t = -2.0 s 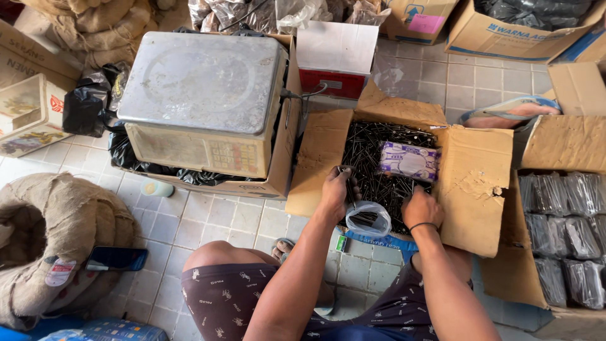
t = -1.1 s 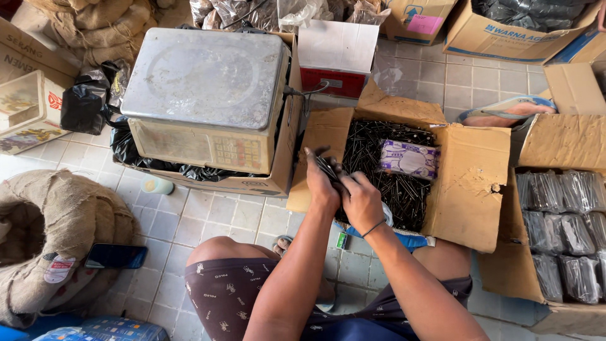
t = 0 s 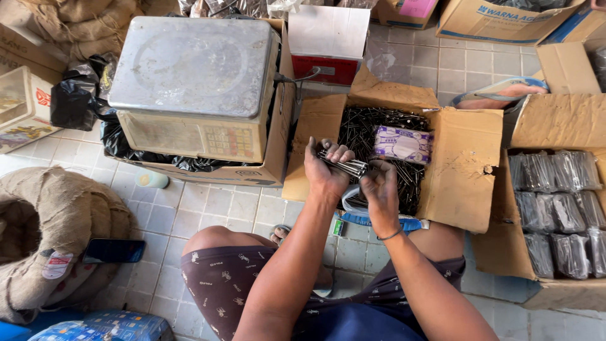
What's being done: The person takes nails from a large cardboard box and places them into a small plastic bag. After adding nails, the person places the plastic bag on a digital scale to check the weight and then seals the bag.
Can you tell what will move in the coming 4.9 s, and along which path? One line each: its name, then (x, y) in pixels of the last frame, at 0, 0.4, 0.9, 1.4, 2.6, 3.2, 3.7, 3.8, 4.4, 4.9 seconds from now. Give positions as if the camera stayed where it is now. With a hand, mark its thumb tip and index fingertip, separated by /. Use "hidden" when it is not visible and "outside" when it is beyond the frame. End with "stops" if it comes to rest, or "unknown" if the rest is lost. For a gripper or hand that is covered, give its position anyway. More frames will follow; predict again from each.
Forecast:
small clear plastic bag: (352, 198) (352, 198) (352, 198) (352, 198) (363, 201) (358, 194) (352, 192) (353, 192) (367, 191) (364, 183)
bunch of nails: (345, 165) (356, 160) (375, 155) (385, 156) (369, 193) (364, 190) hidden hidden hidden hidden
left hand: (316, 142)/(327, 149) (340, 138)/(349, 151) (365, 146)/(363, 176) (378, 149)/(378, 177) (359, 196)/(343, 183) (361, 190)/(356, 183) (360, 182)/(356, 175) (362, 181)/(358, 174) (366, 179)/(366, 172) (358, 171)/(353, 165)
right hand: (368, 178)/(373, 168) (379, 154)/(377, 161) (376, 152)/(380, 156) (378, 164)/(374, 161) (363, 200)/(362, 195) (357, 194)/(357, 186) (363, 188)/(368, 195) (363, 188)/(369, 192) (382, 187)/(379, 181) (397, 165)/(401, 160)

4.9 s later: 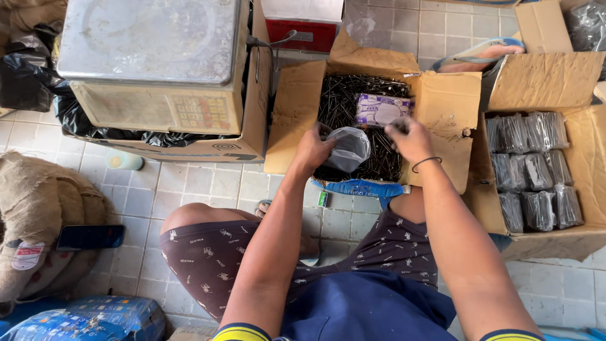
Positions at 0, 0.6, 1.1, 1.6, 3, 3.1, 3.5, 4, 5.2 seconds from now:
bunch of nails: hidden hidden hidden hidden (334, 104) (333, 98) (335, 103) (360, 105) hidden
left hand: (341, 139)/(335, 133) (340, 140)/(328, 136) (335, 131)/(326, 129) (332, 126)/(328, 123) (339, 108)/(347, 115) (339, 108)/(346, 112) (329, 102)/(336, 127) (337, 107)/(336, 118) (337, 138)/(332, 130)
right hand: (379, 131)/(383, 126) (364, 160)/(366, 139) (371, 158)/(373, 164) (389, 139)/(387, 142) (334, 93)/(332, 85) (328, 103)/(329, 85) (337, 105)/(336, 93) (350, 112)/(354, 106) (352, 141)/(358, 134)

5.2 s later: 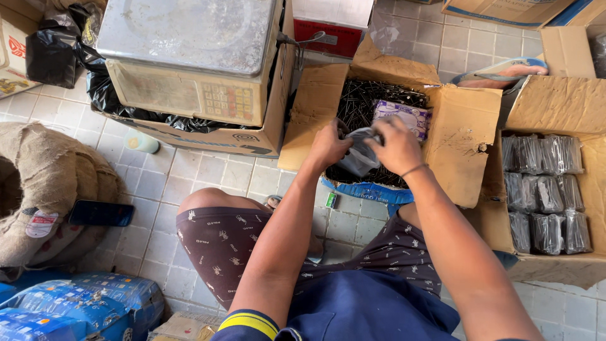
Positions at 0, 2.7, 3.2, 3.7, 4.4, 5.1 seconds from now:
small clear plastic bag: (361, 152) hidden outside outside (175, 3) (194, 53)
left hand: (355, 140)/(350, 133) (214, 109)/(207, 86) outside outside (190, 48)/(165, 14) (198, 89)/(176, 51)

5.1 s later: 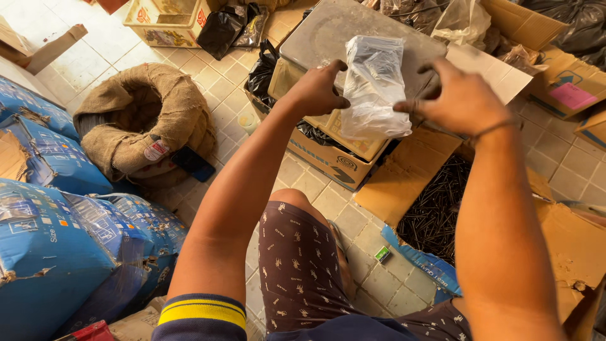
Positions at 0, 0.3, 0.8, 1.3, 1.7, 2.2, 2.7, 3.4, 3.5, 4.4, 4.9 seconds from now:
small clear plastic bag: (374, 87) (379, 82) (417, 72) (418, 77) stops
bunch of nails: hidden hidden hidden hidden hidden hidden (463, 220) (438, 215) (433, 216) (446, 202) (465, 164)
left hand: (350, 111)/(347, 76) (360, 97)/(352, 69) (405, 77)/(404, 76) (436, 183)/(433, 180) (447, 213)/(441, 211) (448, 212)/(443, 210) (449, 210)/(434, 209) (441, 186)/(438, 192) (460, 191)/(462, 194) (436, 178)/(434, 194) (440, 144)/(440, 166)
right hand: (394, 116)/(421, 79) (406, 124)/(400, 93) (482, 152)/(482, 151) (440, 225)/(445, 226) (442, 224)/(440, 228) (432, 217)/(435, 222) (454, 222)/(450, 223) (436, 210)/(428, 210) (426, 216)/(419, 213) (437, 209)/(448, 195) (457, 170)/(461, 161)

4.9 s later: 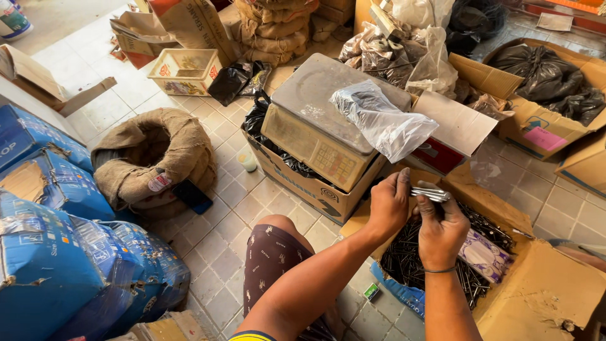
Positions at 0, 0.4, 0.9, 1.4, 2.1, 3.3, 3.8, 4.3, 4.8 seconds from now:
small clear plastic bag: (383, 118) (383, 118) (383, 118) (378, 111) (374, 104) (380, 85) (375, 89) (371, 91) (366, 82)
bunch of nails: (429, 193) (447, 179) (447, 191) (423, 145) hidden hidden hidden hidden hidden
left hand: (407, 175)/(410, 195) (429, 191)/(425, 201) (429, 188)/(416, 204) (396, 149)/(386, 138) (370, 110)/(368, 109) (380, 69)/(376, 80) (366, 76)/(366, 82) (370, 78)/(367, 84) (345, 55)/(346, 63)
right hand: (420, 197)/(424, 189) (442, 183)/(441, 188) (451, 195)/(450, 191) (434, 155)/(438, 154) (399, 104)/(403, 98) (402, 81)/(398, 88) (393, 123)/(379, 105) (389, 104)/(366, 105) (375, 87)/(369, 85)

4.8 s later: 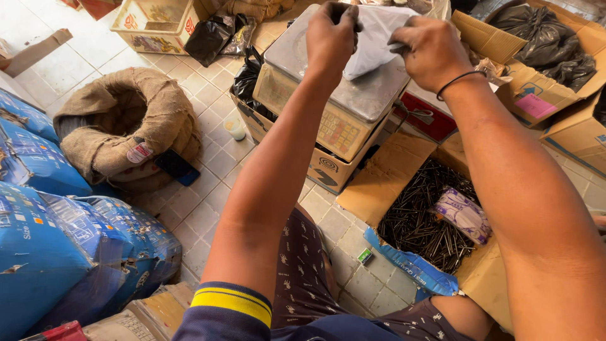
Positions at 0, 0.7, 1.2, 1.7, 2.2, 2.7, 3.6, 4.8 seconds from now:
small clear plastic bag: (376, 40) (379, 73) (382, 86) stops
few loose nails: hidden hidden hidden hidden hidden hidden (440, 227) (431, 218)
left hand: (358, 5)/(359, 15) (380, 79)/(370, 75) (426, 172)/(418, 171) (419, 195)/(412, 194) (411, 212)/(406, 209) (417, 212)/(411, 209) (422, 207)/(415, 207) (436, 210)/(426, 217)
right hand: (388, 46)/(382, 43) (399, 111)/(397, 94) (431, 181)/(430, 181) (428, 201)/(430, 198) (412, 234)/(410, 212) (404, 222)/(400, 220) (432, 235)/(431, 238) (425, 229)/(429, 220)

